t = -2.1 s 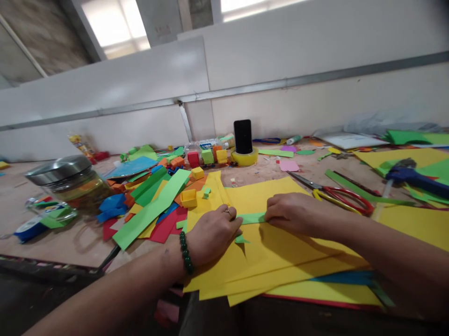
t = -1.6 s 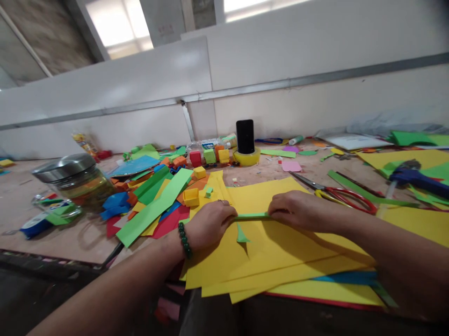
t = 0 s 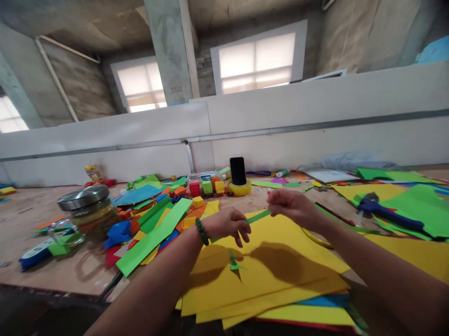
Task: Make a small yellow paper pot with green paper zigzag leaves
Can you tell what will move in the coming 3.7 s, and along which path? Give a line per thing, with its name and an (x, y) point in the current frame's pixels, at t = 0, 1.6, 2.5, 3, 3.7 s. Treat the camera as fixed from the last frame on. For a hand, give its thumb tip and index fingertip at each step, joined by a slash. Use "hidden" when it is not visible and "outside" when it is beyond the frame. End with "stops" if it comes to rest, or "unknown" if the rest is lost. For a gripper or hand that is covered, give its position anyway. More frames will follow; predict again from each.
narrow folded green paper strip: (254, 218) (247, 230) (258, 222) (258, 214) (254, 217)
right hand: (267, 208)/(270, 206) (262, 205)/(260, 190) (261, 202)/(261, 202) (258, 208)/(258, 208) (257, 212)/(256, 202)

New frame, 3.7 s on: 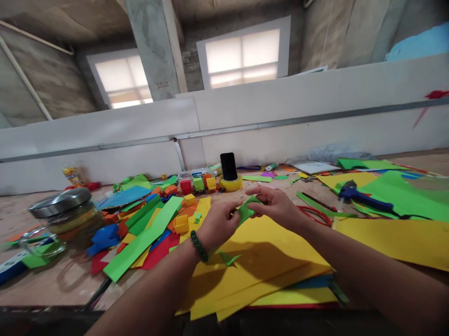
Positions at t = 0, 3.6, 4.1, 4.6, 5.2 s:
large green paper sheet with cutouts: (403, 195) hidden (227, 251) (262, 250) (248, 180)
right hand: (247, 206)/(246, 196) (244, 200)/(233, 167) (225, 198)/(231, 203) (244, 188)/(257, 195) (278, 131)/(287, 142)

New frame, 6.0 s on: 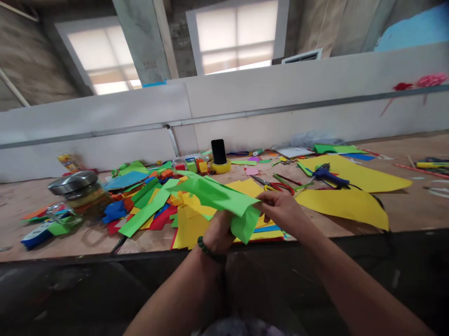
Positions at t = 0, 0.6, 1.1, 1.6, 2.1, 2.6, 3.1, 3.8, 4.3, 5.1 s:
narrow folded green paper strip: hidden hidden (219, 185) (228, 189) (231, 192) (231, 212) (217, 208) (224, 203) (233, 206) (236, 201)
large green paper sheet with cutouts: (219, 198) (232, 182) (229, 184) (243, 195) (246, 194) (239, 196) (233, 205) (250, 197) (238, 195) (248, 196)
left hand: (244, 207)/(243, 202) (222, 193)/(226, 191) (229, 185)/(231, 186) unknown
right hand: (250, 204)/(257, 210) (250, 199)/(259, 213) (242, 210)/(244, 208) (247, 210)/(250, 221) (249, 212)/(254, 225) (254, 217)/(262, 202) (256, 228)/(263, 206) (250, 227)/(259, 204) (250, 209)/(260, 183) (271, 221)/(254, 220)

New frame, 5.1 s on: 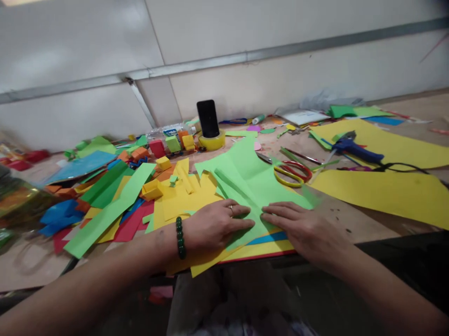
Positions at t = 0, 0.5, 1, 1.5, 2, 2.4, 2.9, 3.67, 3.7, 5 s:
left hand: (240, 228)/(256, 224) (234, 230)/(255, 231) (237, 232)/(256, 231) (240, 240)/(256, 228) (218, 211)/(226, 212) (225, 229)/(250, 217) (230, 231)/(251, 222) (227, 240)/(254, 230) stops
right hand: (287, 221)/(262, 219) (288, 224)/(266, 222) (292, 227)/(268, 223) (282, 232)/(259, 223) (268, 232)/(247, 221) (265, 235)/(246, 219) (272, 241)/(254, 227) (271, 242)/(255, 230) (272, 242)/(255, 231) (274, 240)/(258, 233)

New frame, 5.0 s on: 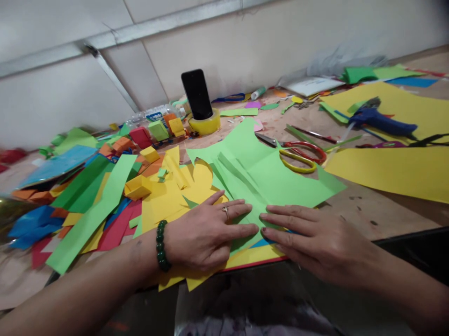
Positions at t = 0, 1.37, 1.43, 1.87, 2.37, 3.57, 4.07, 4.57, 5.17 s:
red pencil: (313, 133) (313, 133) (313, 133) (327, 163) (378, 267) (318, 260) (362, 259) (410, 258) (346, 233)
left hand: (228, 244)/(260, 230) (232, 243)/(262, 238) (229, 243)/(262, 236) (227, 239)/(258, 232) (226, 236)/(257, 233) (227, 237)/(258, 231) (227, 239)/(258, 234) (252, 241)/(270, 232) (255, 245)/(267, 233)
right hand: (282, 240)/(263, 234) (346, 125)/(360, 131) (331, 133)/(345, 133) unknown

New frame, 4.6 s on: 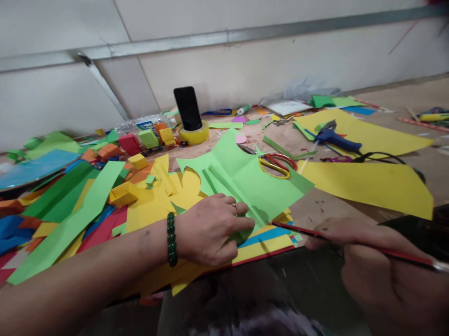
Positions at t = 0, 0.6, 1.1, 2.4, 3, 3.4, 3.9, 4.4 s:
narrow folded green paper strip: (226, 189) (226, 189) (226, 189) (222, 177) (240, 186) (242, 182) stops
red pencil: (351, 244) (306, 223) (326, 231) (295, 201) (303, 200) (299, 208) (292, 220) (292, 221)
left hand: (235, 242)/(251, 233) (238, 246)/(249, 234) (239, 245)/(249, 234) (228, 216)/(249, 207) (246, 231)/(272, 215) (242, 225)/(274, 213) (232, 224)/(265, 215) (234, 226)/(264, 215)
right hand: (334, 239)/(323, 234) (298, 226)/(288, 228) (317, 228)/(304, 231) (292, 209)/(276, 203) (293, 206)/(277, 199) (293, 221)/(279, 213) (294, 230)/(273, 227) (296, 232)/(273, 226)

